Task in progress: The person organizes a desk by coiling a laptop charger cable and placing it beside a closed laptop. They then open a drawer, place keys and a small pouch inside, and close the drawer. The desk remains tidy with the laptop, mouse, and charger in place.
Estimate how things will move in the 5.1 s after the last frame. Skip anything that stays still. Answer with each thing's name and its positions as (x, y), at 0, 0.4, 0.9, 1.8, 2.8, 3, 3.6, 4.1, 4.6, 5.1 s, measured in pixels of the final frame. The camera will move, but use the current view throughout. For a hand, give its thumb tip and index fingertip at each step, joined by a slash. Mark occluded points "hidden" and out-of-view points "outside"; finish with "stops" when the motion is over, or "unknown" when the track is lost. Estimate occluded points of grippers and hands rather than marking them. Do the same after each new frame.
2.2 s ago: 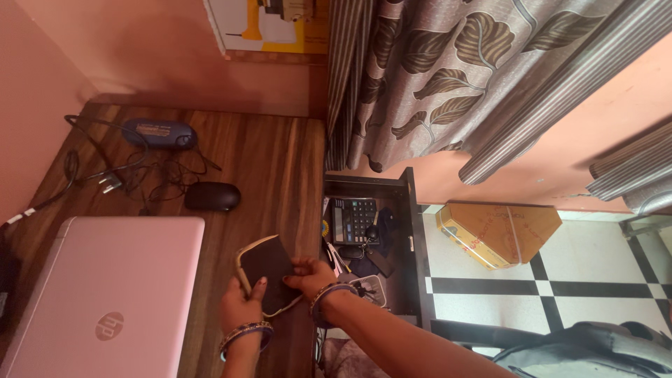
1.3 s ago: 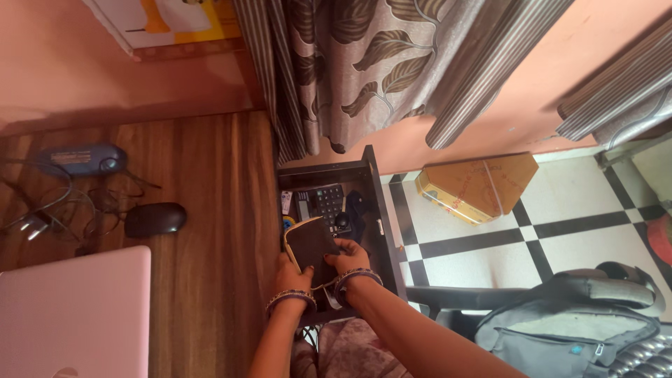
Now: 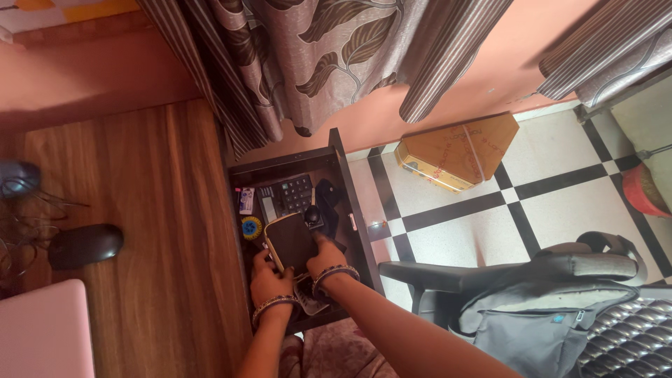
dark zippered pouch: (291, 243) (289, 239) (290, 241) (295, 238) (308, 233) (308, 233) (308, 233) (308, 233) hidden hidden
dark desk drawer: (302, 233) (302, 233) (302, 233) (302, 233) (286, 231) (287, 231) (271, 242) (271, 251) (265, 254) (261, 251)
left hand: (290, 270)/(267, 250) (289, 269)/(280, 254) (291, 271)/(282, 256) (289, 264)/(285, 243) (340, 235)/(347, 213) (340, 237)/(345, 213) (322, 251)/(320, 227) (312, 269)/(307, 241) (295, 279)/(291, 251) (282, 280)/(276, 251)
right hand: (317, 260)/(315, 232) (310, 262)/(314, 233) (308, 267)/(315, 245) (315, 250)/(308, 229) (349, 235)/(349, 221) (351, 236)/(348, 223) (324, 245)/(323, 235) (314, 255)/(311, 244) (301, 265)/(296, 252) (284, 268)/(282, 260)

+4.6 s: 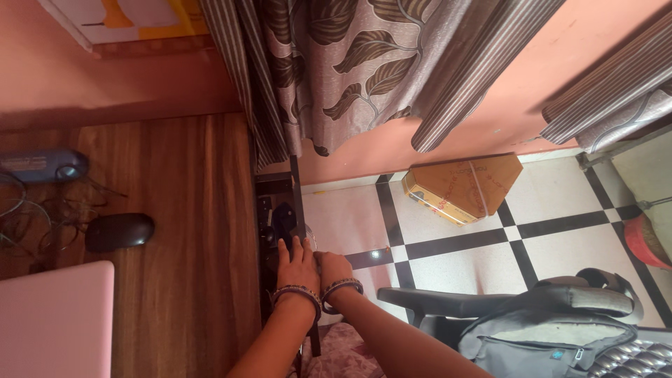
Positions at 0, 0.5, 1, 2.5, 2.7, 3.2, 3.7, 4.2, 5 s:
dark desk drawer: (284, 254) (279, 251) (270, 247) hidden hidden hidden hidden hidden hidden
left hand: (311, 281)/(310, 253) (299, 281)/(294, 252) (285, 285)/(280, 254) (276, 288)/(267, 260) (276, 283)/(269, 258) (268, 299)/(261, 251) (257, 332)/(230, 273) (258, 338)/(241, 275) outside
right hand: (317, 269)/(313, 256) (300, 270)/(299, 262) (288, 272)/(286, 266) (275, 302)/(270, 282) (273, 305)/(268, 291) (260, 298)/(262, 275) (244, 302)/(267, 280) (255, 301)/(278, 275) outside

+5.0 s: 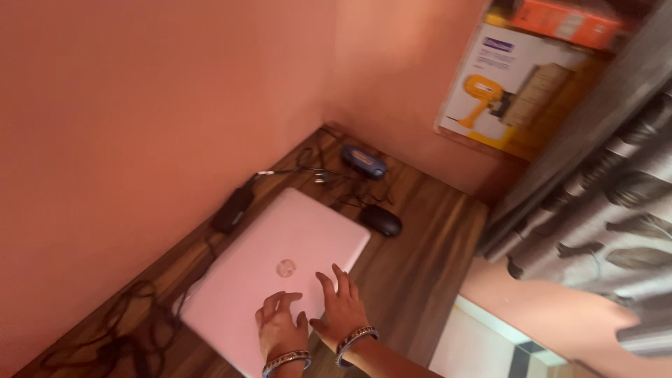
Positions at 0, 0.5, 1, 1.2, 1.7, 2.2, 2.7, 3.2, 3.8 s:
pink HP laptop: (275, 275) (275, 275) (275, 275) (275, 275) (275, 275) (277, 277) (279, 281) (269, 310) (259, 329)
left hand: (304, 317)/(300, 296) (273, 312)/(231, 305) (291, 293)/(231, 294) (282, 288)/(220, 297) (256, 300)/(188, 329) (253, 303)/(183, 335) (245, 314)/(185, 360) (235, 362)/outside outside
right hand: (314, 323)/(321, 273) (276, 305)/(277, 261) (280, 282)/(277, 242) (282, 272)/(280, 232) (283, 260)/(277, 218) (286, 244)/(286, 198) (287, 240)/(285, 190) (286, 265)/(285, 211) (284, 288)/(287, 229)

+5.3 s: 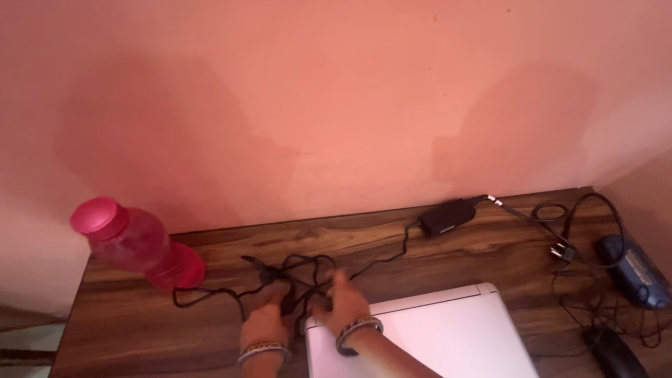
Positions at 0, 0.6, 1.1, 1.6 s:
black laptop charger with cable: (310, 281) (320, 274) (468, 222) (468, 222)
left hand: (278, 315)/(273, 299) (307, 313)/(298, 286) (423, 297)/(420, 267) (589, 315)/(591, 287)
right hand: (314, 312)/(329, 278) (353, 300)/(348, 278) (537, 282)/(534, 269) (652, 275)/(661, 263)

